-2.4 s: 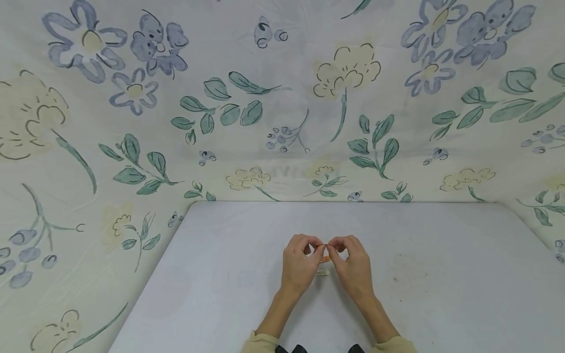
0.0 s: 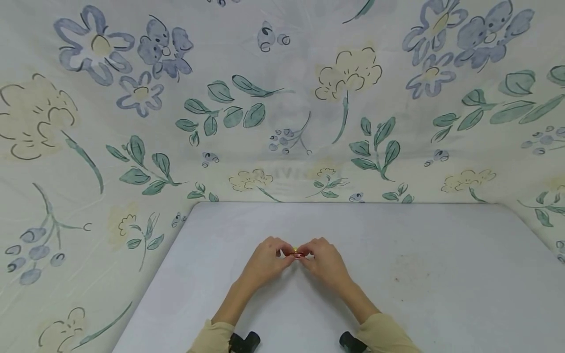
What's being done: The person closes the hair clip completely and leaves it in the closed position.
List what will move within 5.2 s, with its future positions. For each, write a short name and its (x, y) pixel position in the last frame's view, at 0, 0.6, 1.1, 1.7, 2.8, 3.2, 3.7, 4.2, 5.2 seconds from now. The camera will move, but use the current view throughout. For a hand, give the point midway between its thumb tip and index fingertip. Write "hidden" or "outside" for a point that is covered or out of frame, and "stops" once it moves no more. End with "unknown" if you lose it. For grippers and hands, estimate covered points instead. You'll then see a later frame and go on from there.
red snap hair clip: (296, 255) (293, 263) (294, 266) (295, 268) (288, 273) stops
left hand: (280, 255) (275, 265) (275, 266) (275, 265) (294, 243) (302, 247) (302, 251) (301, 252) (300, 248)
right hand: (285, 255) (283, 264) (283, 265) (284, 265) (308, 244) (308, 240) (306, 247) stops

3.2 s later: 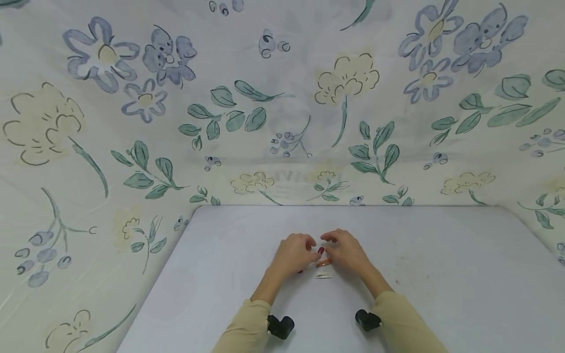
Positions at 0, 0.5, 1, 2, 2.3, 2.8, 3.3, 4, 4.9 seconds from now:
red snap hair clip: (320, 252) (321, 252) (320, 253) (320, 251) (320, 247) (322, 243) (323, 235) (330, 236) (329, 241)
left hand: (303, 249) (303, 254) (302, 254) (301, 250) (302, 246) (304, 241) (306, 233) (312, 235) (311, 240)
right hand: (309, 243) (307, 250) (306, 253) (307, 251) (309, 247) (312, 243) (315, 234) (320, 235) (320, 239)

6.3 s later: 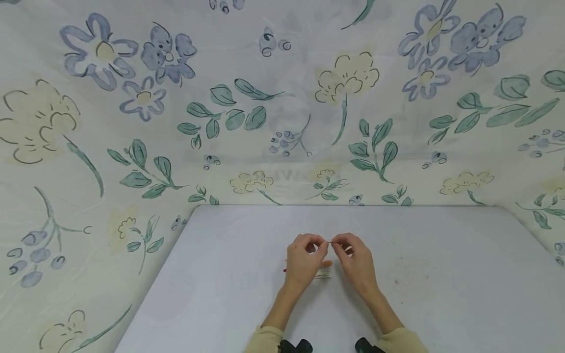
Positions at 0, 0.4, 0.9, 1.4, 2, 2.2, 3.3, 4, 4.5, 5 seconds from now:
left hand: (311, 243) (308, 240) (308, 236) (308, 240) (307, 248) (306, 249) (306, 248) (306, 248) (306, 254) (305, 261)
right hand: (318, 241) (317, 241) (315, 235) (314, 241) (315, 248) (315, 249) (315, 249) (316, 250) (314, 254) (311, 258)

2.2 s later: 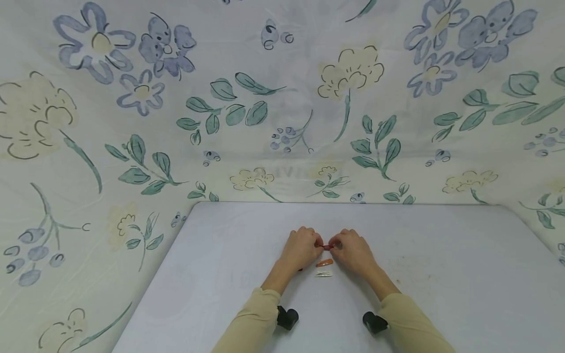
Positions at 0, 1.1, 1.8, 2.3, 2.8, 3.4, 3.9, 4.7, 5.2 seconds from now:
orange snap hair clip: (325, 263) (325, 263) (325, 263) (325, 263) (325, 263) (323, 263) (323, 262) (325, 257) (323, 249)
left hand: (307, 247) (307, 246) (307, 246) (306, 252) (306, 260) (307, 262) (306, 261) (308, 256) (306, 247)
right hand: (316, 247) (316, 247) (317, 248) (315, 252) (312, 256) (311, 262) (311, 262) (311, 256) (311, 248)

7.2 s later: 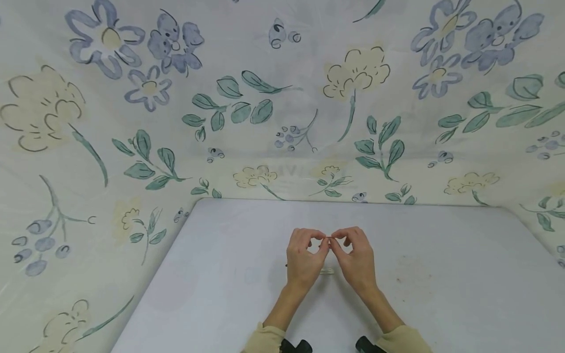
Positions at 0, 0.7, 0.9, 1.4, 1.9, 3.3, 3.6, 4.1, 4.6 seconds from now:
orange snap hair clip: (328, 237) (330, 238) (331, 238) (330, 239) (329, 240) (326, 251) stops
left hand: (311, 237) (312, 237) (313, 238) (311, 239) (310, 240) (309, 253) stops
right hand: (317, 237) (319, 237) (320, 237) (318, 239) (317, 239) (315, 253) stops

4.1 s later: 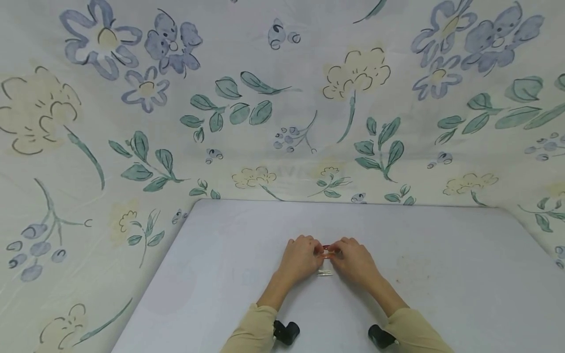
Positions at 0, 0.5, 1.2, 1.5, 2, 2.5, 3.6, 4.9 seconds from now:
cream snap hair clip: (325, 274) (325, 274) (325, 274) (325, 274) (325, 274) (326, 273) (326, 269) (326, 254)
left hand: (307, 254) (307, 251) (306, 251) (303, 255) (305, 264) (304, 270) (303, 266) (309, 251)

